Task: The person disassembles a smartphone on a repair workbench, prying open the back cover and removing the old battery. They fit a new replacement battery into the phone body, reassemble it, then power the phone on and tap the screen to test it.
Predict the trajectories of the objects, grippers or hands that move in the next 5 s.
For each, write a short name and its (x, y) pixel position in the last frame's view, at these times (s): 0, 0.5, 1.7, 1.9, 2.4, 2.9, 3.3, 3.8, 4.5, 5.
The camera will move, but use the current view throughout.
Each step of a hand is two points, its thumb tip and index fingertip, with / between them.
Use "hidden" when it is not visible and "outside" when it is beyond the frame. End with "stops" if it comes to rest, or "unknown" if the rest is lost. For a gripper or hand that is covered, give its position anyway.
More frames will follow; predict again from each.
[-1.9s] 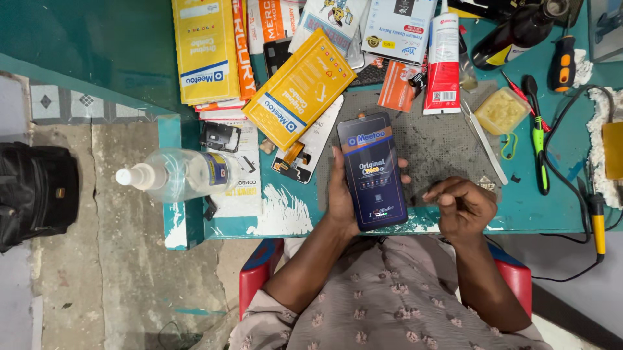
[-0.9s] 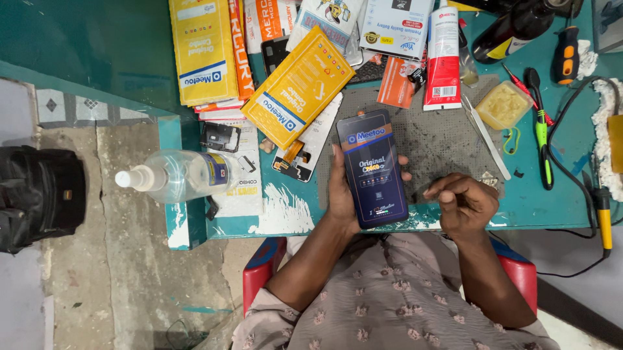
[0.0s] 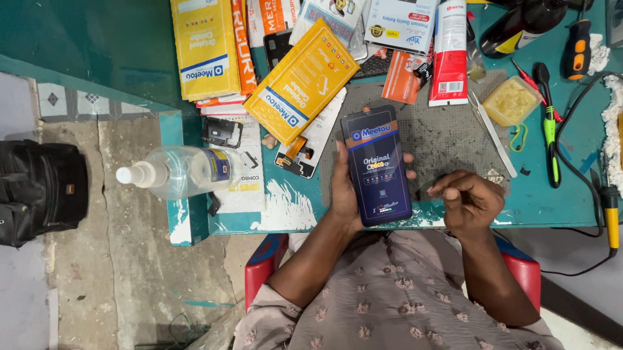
metal tweezers: (494, 135) (494, 135) (494, 135) (494, 135) (494, 135) (494, 135) (494, 135) (494, 135) (502, 153) (469, 132)
right hand: (447, 187)/(448, 194) (450, 186)/(450, 194) (447, 190)/(448, 195) (446, 190)/(447, 195) (443, 188)/(446, 194) (441, 185)/(443, 193) (443, 184)/(446, 193) (482, 150)/(501, 144) (500, 159)/(508, 155) (470, 135)/(478, 132)

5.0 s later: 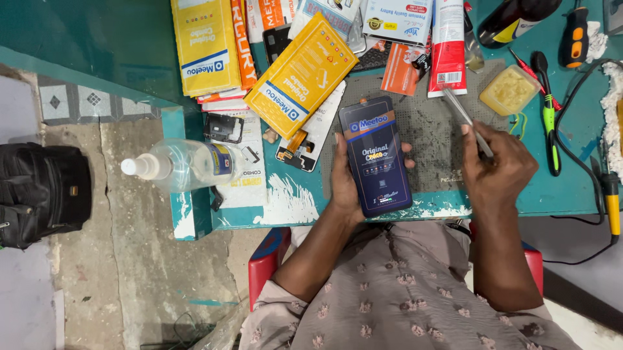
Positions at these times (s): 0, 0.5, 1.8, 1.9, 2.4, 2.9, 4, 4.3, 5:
metal tweezers: (468, 122) (460, 102) (445, 67) (443, 69) (474, 78) (477, 75) (473, 62) (470, 62) (468, 62)
small black flex cable part: (422, 63) (422, 63) (406, 45) (404, 44) (409, 67) stops
flat orange battery pack: (401, 69) (401, 69) (392, 65) (388, 64) (379, 67) stops
right hand: (470, 127)/(478, 124) (467, 123)/(475, 118) (440, 74)/(447, 63) (437, 74)/(444, 63) (471, 79)/(475, 74) (457, 81)/(467, 72) (441, 64)/(468, 54) (438, 65)/(464, 56) (433, 68)/(460, 52)

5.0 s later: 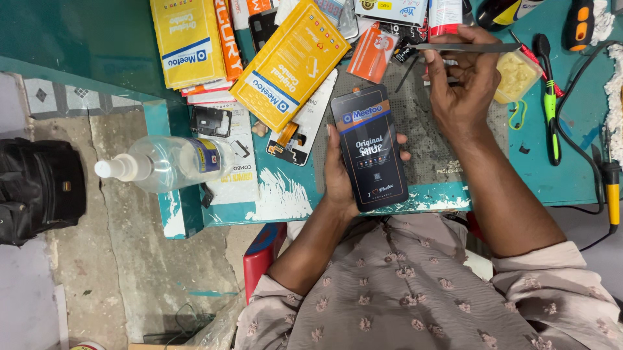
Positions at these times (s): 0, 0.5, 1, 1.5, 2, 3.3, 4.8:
metal tweezers: (466, 47) (452, 47) (458, 44) (464, 41) (489, 39) (468, 49) (474, 50)
small black flex cable part: (404, 52) (404, 52) (406, 55) (409, 56) (419, 65) (408, 56) (409, 56)
right hand: (430, 53)/(458, 35) (427, 53)/(446, 36) (430, 50)/(449, 40) (429, 52)/(450, 36) (439, 49)/(457, 40) (424, 57)/(441, 43) (429, 51)/(452, 39)

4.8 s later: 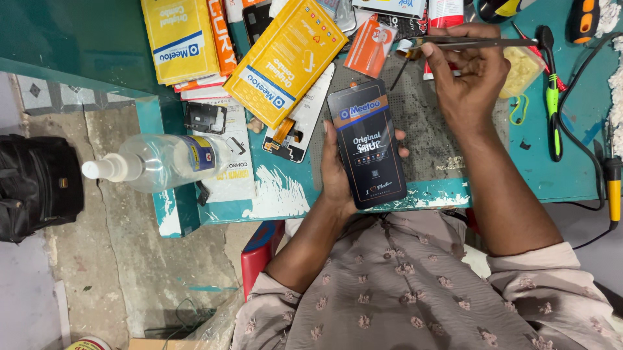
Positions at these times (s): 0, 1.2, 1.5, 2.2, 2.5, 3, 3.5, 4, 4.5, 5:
metal tweezers: (475, 43) (470, 45) (467, 46) (452, 52) (448, 54) (455, 50) (422, 82) (408, 97) stops
small black flex cable part: (408, 49) (405, 48) (404, 48) (398, 49) (397, 47) (409, 33) (415, 39) (413, 38) (413, 38) hidden
left hand: (321, 123)/(384, 110) (322, 122)/(383, 108) (321, 122)/(383, 108) (320, 122)/(382, 106) (320, 123)/(380, 105) (319, 123)/(380, 107) (321, 119)/(384, 113) (329, 120)/(391, 118) (329, 121)/(393, 119) (322, 124)/(386, 117)
right hand: (429, 44)/(452, 31) (434, 47)/(452, 39) (431, 49)/(449, 40) (428, 53)/(445, 45) (423, 55)/(441, 46) (436, 51)/(452, 47) (405, 114)/(413, 70) (391, 221)/(383, 186) (414, 205)/(419, 124) (390, 236)/(386, 189)

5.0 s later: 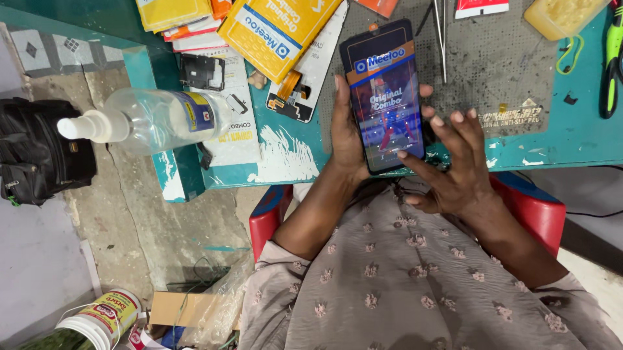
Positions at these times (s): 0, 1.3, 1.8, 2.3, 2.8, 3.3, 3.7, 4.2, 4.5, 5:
left hand: (332, 79)/(405, 69) (327, 82)/(398, 62) (326, 85)/(398, 65) (331, 84)/(398, 72) (331, 84)/(403, 67) (327, 86)/(397, 65) (326, 86)/(396, 65) (326, 86)/(394, 64) stops
right hand: (403, 201)/(401, 152) (419, 200)/(425, 136) (377, 189)/(391, 125) (365, 181)/(378, 115) (375, 166)/(394, 102) (365, 183)/(376, 125) (379, 172)/(408, 110) (382, 179)/(410, 120) (372, 196)/(381, 141) (394, 176)/(416, 126)

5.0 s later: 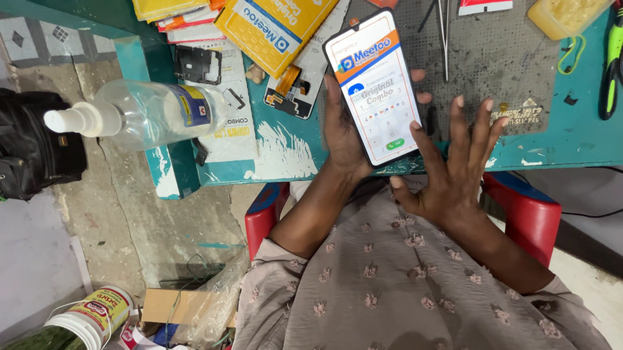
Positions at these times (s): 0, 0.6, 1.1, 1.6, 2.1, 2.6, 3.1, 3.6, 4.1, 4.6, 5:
right hand: (392, 174)/(414, 124) (388, 128)/(404, 75) (389, 129)/(403, 75) (369, 167)/(375, 113) (381, 152)/(404, 93) (369, 171)/(390, 112) (364, 192)/(384, 126) (365, 196)/(375, 141) (389, 185)/(417, 126) (384, 140)/(410, 76) (386, 136)/(405, 77)

